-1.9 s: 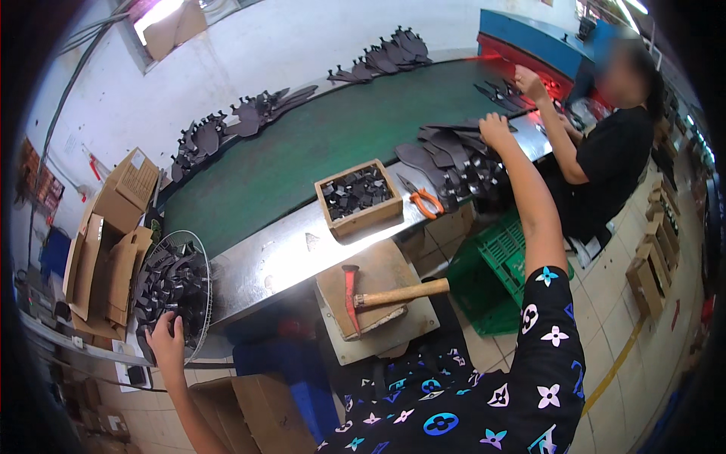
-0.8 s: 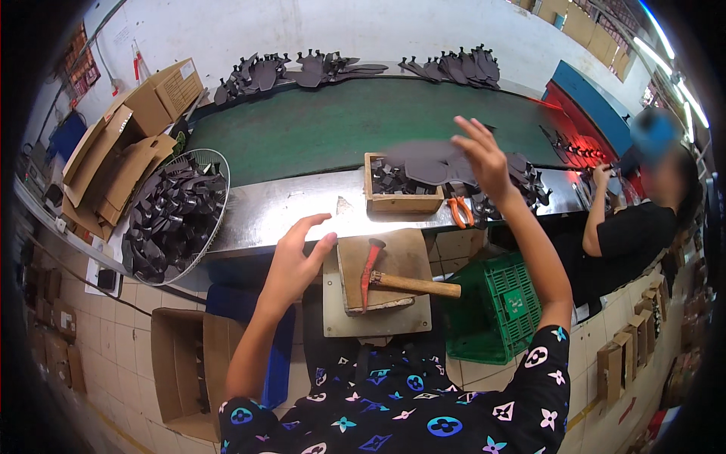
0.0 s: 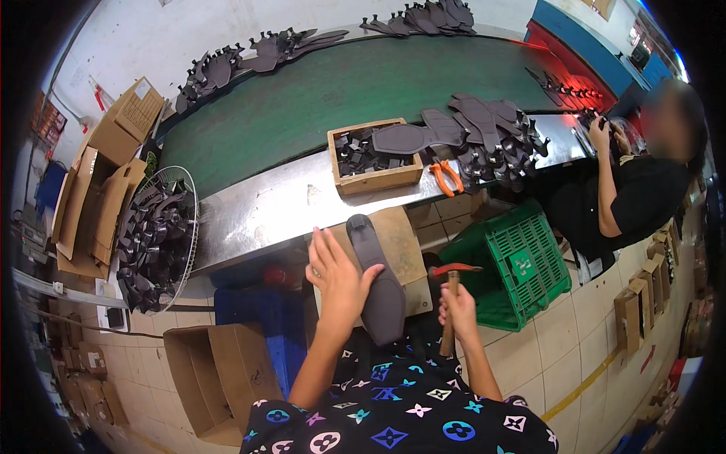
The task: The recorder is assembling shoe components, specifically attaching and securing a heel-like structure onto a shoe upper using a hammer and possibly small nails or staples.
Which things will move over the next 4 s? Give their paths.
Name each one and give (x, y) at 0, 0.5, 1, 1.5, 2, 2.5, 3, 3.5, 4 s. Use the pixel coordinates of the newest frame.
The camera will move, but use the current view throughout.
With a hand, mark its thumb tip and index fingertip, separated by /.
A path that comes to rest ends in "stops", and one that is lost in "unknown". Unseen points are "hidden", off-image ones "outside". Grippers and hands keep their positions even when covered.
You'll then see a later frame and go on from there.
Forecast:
red-headed hammer with wooden handle: (453, 291) (471, 321) (481, 284) (473, 227) (456, 258) (438, 244) (415, 191) (481, 228) (514, 286)
dark gray heeled shoe sole: (377, 281) (372, 255) (372, 255) (372, 255) (372, 255) (372, 255) (375, 250) (250, 197) hidden
small black heel tip: hidden hidden hidden (395, 237) (391, 273) (388, 259) (385, 201) (451, 233) (495, 279)
left hand: (373, 260)/(338, 238) (341, 152)/(339, 149) (337, 148)/(336, 144) (388, 251)/(393, 254) (386, 291)/(380, 290) (382, 275)/(368, 277) (371, 195)/(358, 179) (187, 189)/(180, 195) (274, 132)/(261, 121)
right hand: (443, 293)/(444, 288) (462, 318)/(461, 325) (464, 285)/(462, 275) (429, 243)/(427, 222) (399, 290)/(403, 264) (397, 273)/(396, 253) (395, 209)/(395, 201) (460, 234)/(456, 227) (500, 284)/(496, 280)

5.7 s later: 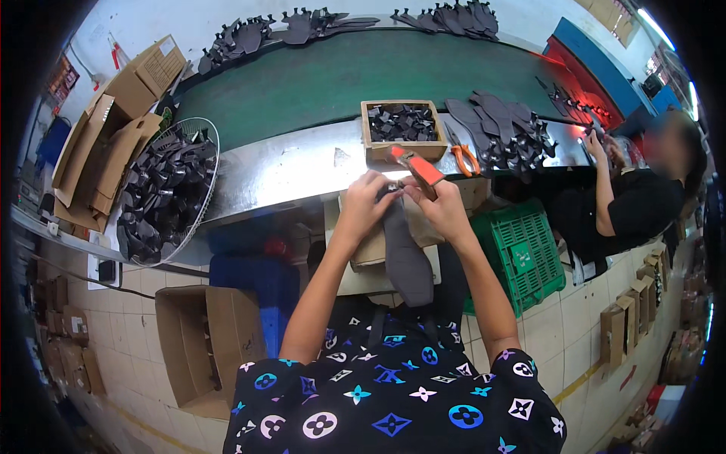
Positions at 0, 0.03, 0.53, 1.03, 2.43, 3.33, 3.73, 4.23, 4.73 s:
red-headed hammer with wooden handle: (424, 182) (426, 185) (407, 182) (405, 186) (438, 209) (401, 234) stops
dark gray heeled shoe sole: (404, 250) (403, 253) (402, 255) (404, 257) (403, 260) (410, 351) (411, 382) (407, 402) (427, 360)
small black heel tip: (395, 186) (394, 190) (388, 191) (389, 194) hidden (425, 298) (452, 343) (453, 364) hidden
left hand: (397, 199)/(390, 189) (397, 200)/(390, 189) (392, 202)/(385, 190) (392, 204)/(388, 190) (395, 218)/(381, 179) (424, 317)/(441, 328) (439, 361)/(454, 368) (432, 384)/(439, 381) (436, 321)/(432, 318)
right hand: (409, 192)/(411, 185) (410, 193)/(412, 185) (399, 193)/(401, 185) (403, 199)/(402, 187) (426, 220)/(429, 195) (435, 305)/(415, 286) (457, 349)/(458, 329) (450, 365)/(440, 344) (432, 316)/(408, 300)

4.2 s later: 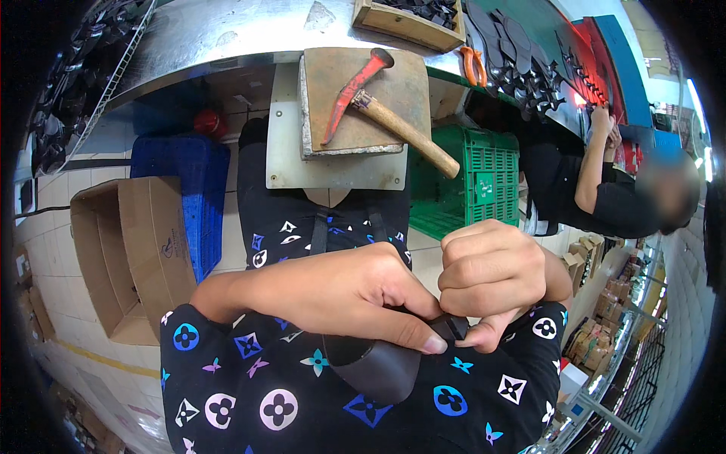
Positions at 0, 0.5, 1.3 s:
dark gray heeled shoe sole: (380, 363) (423, 306) hidden
left hand: (422, 349)/(426, 340) (440, 258)/(428, 249) unknown
right hand: (460, 335)/(445, 298) (433, 249)/(406, 219) (496, 146)/(470, 121)

